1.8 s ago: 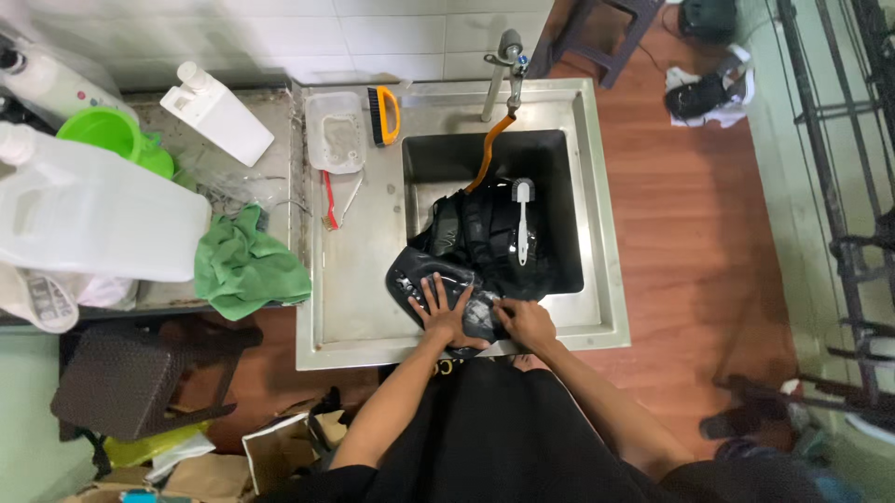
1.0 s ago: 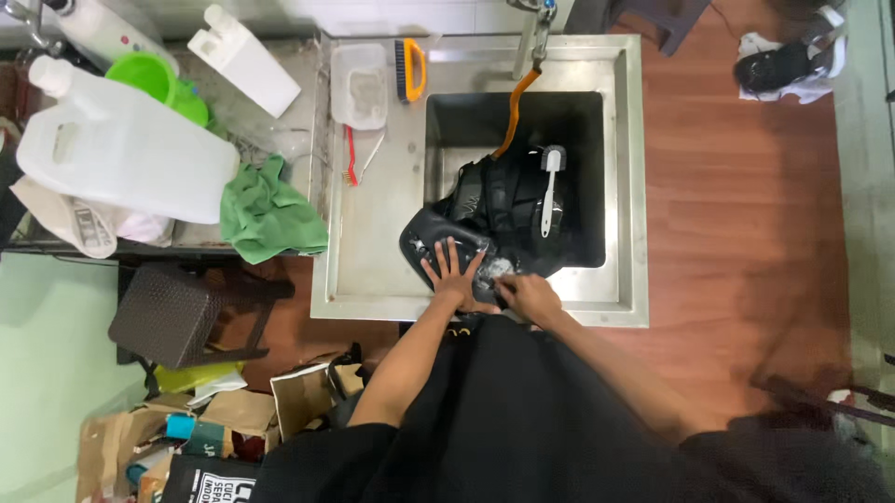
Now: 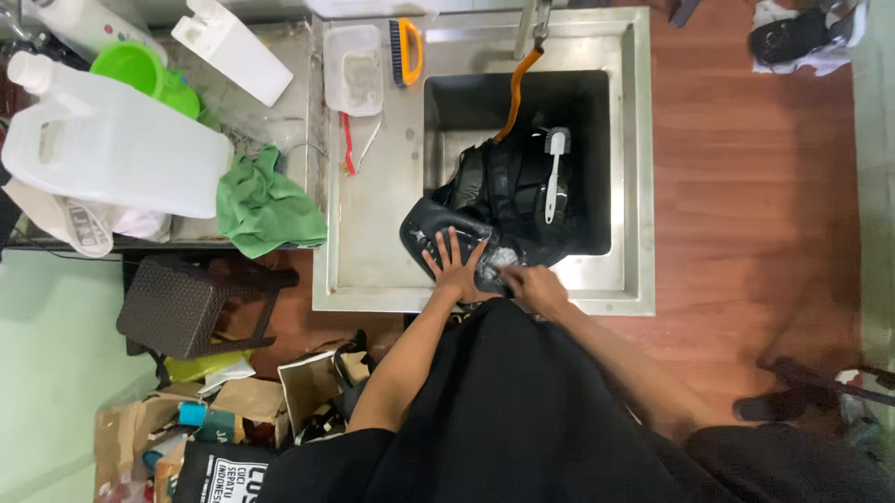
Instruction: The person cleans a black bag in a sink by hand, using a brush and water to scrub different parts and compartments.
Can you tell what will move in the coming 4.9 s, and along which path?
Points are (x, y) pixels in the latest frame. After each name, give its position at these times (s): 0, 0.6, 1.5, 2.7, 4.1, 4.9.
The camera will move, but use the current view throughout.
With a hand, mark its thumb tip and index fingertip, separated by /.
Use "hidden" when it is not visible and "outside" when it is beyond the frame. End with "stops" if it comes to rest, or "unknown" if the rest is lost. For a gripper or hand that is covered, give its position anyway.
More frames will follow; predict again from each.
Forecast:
black Thule backpack: (488, 214) (486, 214) (488, 213) (493, 212) (502, 199) (495, 212)
small black detail brush: (506, 274) (516, 255) (503, 284) (550, 32) (580, 190) (578, 190)
orange faucet hose: (515, 95) (515, 95) (515, 95) (515, 95) (600, 131) (605, 133)
left hand: (495, 298)/(484, 239) (504, 299)/(485, 238) (503, 297)/(484, 238) (470, 253)/(405, 238) (464, 183)/(460, 190) (443, 194)/(436, 199)
right hand: (506, 277)/(505, 273) (518, 263)/(516, 259) (503, 294)/(501, 288) (565, 32)/(553, 28) (573, 201)/(585, 201) (581, 207)/(595, 199)

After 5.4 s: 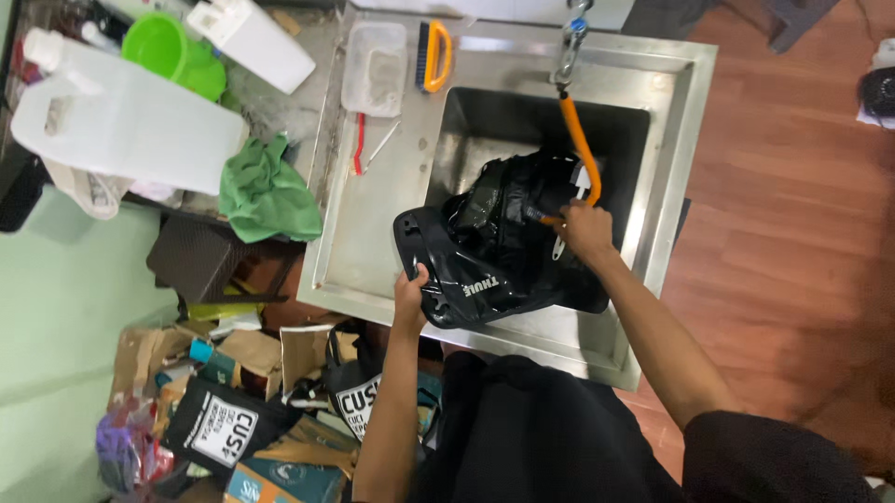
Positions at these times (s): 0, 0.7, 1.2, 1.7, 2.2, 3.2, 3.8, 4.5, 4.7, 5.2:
black Thule backpack: (489, 245) (500, 246) (500, 246) (500, 246) (500, 246) (500, 246) (474, 253) (488, 264) (477, 257) (482, 252)
small black detail brush: (548, 217) (537, 214) (548, 235) (557, 253) (558, 247) (581, 246) (394, 77) (489, 190) (527, 281) (493, 319)
orange faucet hose: (587, 161) (578, 161) (593, 163) (476, 163) (478, 160) (537, 135) stops
metal tap handle: (576, 28) (576, 28) (576, 28) (576, 28) (576, 28) (564, 19) stops
left hand: (428, 253)/(433, 258) (438, 291)/(415, 261) (549, 257)/(548, 247) (519, 223)/(515, 220) (518, 222)/(513, 219) (552, 7)/outside (460, 307)/(465, 272) (471, 334)/(475, 289) (491, 333)/(481, 281) (489, 337)/(483, 286)
right hand: (557, 225)/(565, 218) (554, 231)/(555, 218) (551, 251)/(550, 229) (565, 267)/(555, 255) (563, 257)/(558, 253) (587, 259)/(577, 241) (404, 86)/(402, 86) (488, 201)/(490, 195) (521, 289)/(527, 289) (483, 322)/(493, 323)

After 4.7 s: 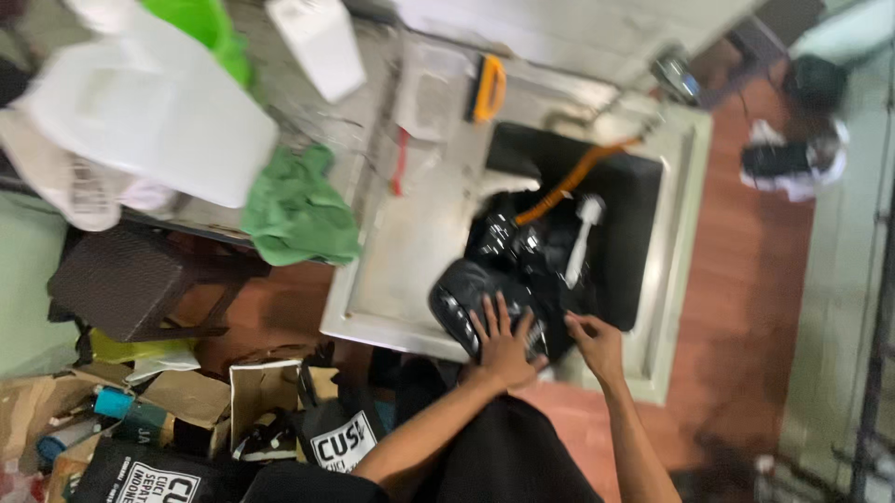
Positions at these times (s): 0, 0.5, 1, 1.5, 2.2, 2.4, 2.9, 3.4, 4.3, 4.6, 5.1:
small black detail brush: (569, 310) (534, 348) (551, 338) (548, 335) (537, 341) (538, 340) (540, 340) (536, 326) (529, 339) (537, 332) (548, 328)
left hand: (546, 362)/(529, 311) (534, 367)/(526, 315) (545, 369)/(523, 312) (548, 371)/(524, 312) (542, 366)/(525, 310) (543, 368)/(525, 310) (539, 366)/(524, 305) (529, 354)/(522, 295) (524, 352)/(523, 297) (535, 357)/(524, 295) (534, 358)/(524, 296)
right hand: (565, 318)/(567, 318) (527, 352)/(532, 352) (549, 337)/(548, 338) (544, 335)/(543, 335) (534, 345)/(532, 342) (536, 343)/(531, 342) (539, 342)/(536, 340) (533, 329)/(531, 327) (520, 341)/(517, 341) (535, 332)/(532, 330) (541, 327)/(538, 330)

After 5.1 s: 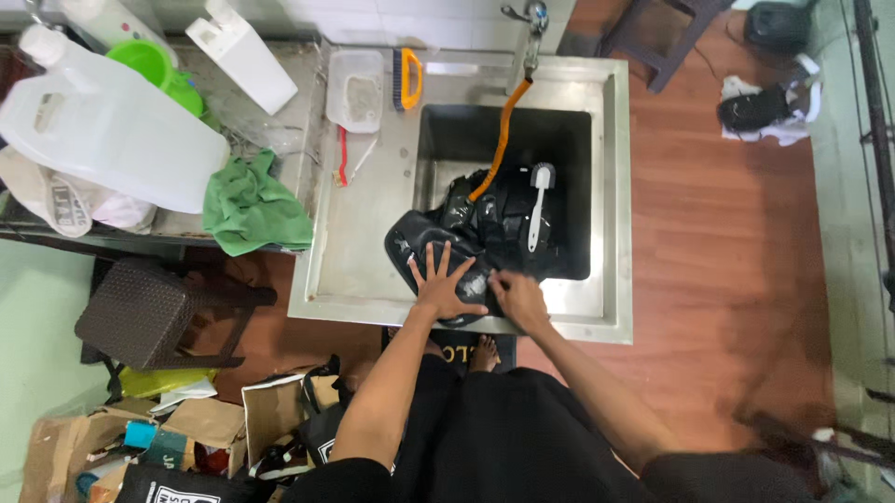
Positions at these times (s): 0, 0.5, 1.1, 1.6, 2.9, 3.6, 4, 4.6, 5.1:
small black detail brush: (496, 281) (481, 296) (480, 293) (479, 298) (478, 298) (489, 281) (505, 278) (484, 296) (483, 297)
right hand: (488, 280)/(490, 286) (478, 295)/(475, 293) (472, 292)/(470, 296) (470, 300)/(469, 301) (468, 297)/(466, 300) (485, 286)/(486, 286) (502, 279)/(502, 279) (478, 297)/(476, 295) (474, 297)/(472, 294)

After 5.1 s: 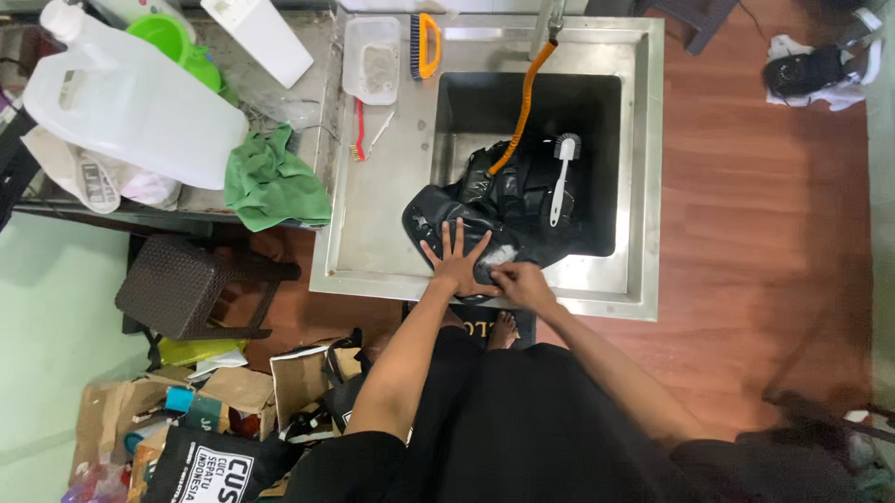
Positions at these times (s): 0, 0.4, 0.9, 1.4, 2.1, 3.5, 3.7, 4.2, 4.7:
small black detail brush: (501, 272) (499, 272) (498, 277) (498, 281) (499, 276) (498, 213) (419, 172) (404, 153) (404, 153)
orange faucet hose: (524, 108) (524, 108) (524, 108) (524, 108) (524, 108) (524, 108) (524, 108) (524, 108) (529, 90)
left hand: (499, 295)/(489, 234) (500, 293)/(488, 233) (496, 294)/(488, 233) (500, 295)/(483, 230) (500, 294)/(488, 238) (500, 291)/(486, 234) (503, 279)/(486, 240) (477, 259)/(471, 233) (465, 266)/(424, 238)
right hand: (492, 272)/(490, 269) (493, 274)/(489, 273) (490, 283)/(488, 281) (495, 282)/(493, 282) (497, 279)/(495, 283) (499, 226)/(497, 218) (428, 187)/(419, 171) outside (477, 151)/(464, 132)

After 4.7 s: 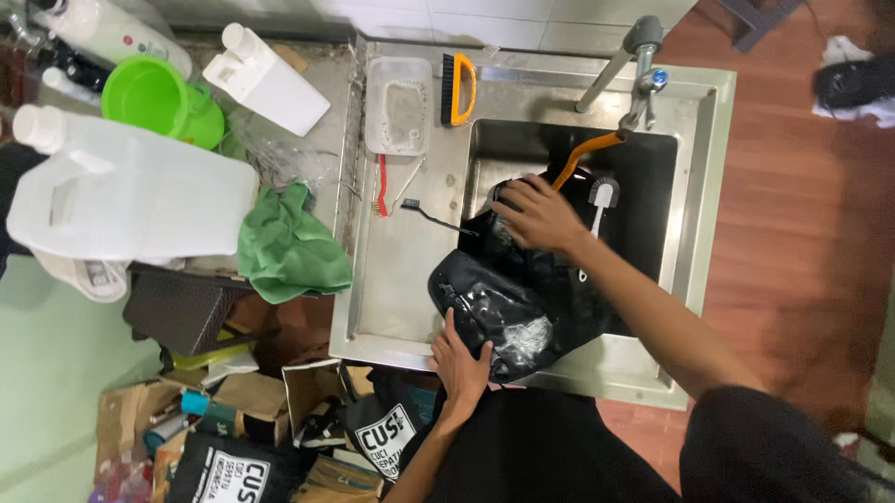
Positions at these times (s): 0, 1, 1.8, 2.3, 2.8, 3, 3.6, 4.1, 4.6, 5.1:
black Thule backpack: (520, 286) (541, 261) (532, 284) (556, 265) (541, 259) (537, 257) (551, 246) (574, 230) (532, 237) (549, 239)
orange faucet hose: (575, 158) (657, 222) (635, 214) (598, 155) stops
left hand: (491, 344)/(448, 312) (525, 275)/(501, 282) (495, 318)/(496, 309) (556, 247)/(543, 242) (508, 305)/(506, 285) (505, 314)/(499, 275) (527, 257)/(519, 245) (531, 214)/(527, 233) (480, 213)/(467, 209) (493, 212)/(479, 202)
right hand: (512, 225)/(498, 204) (606, 310)/(615, 307) (598, 305)/(604, 296) (607, 290)/(601, 261) (608, 255)/(610, 253) (587, 286)/(606, 271) (619, 192)/(630, 176) (590, 270)/(608, 278) (573, 288)/(571, 288) (576, 276)/(592, 263)

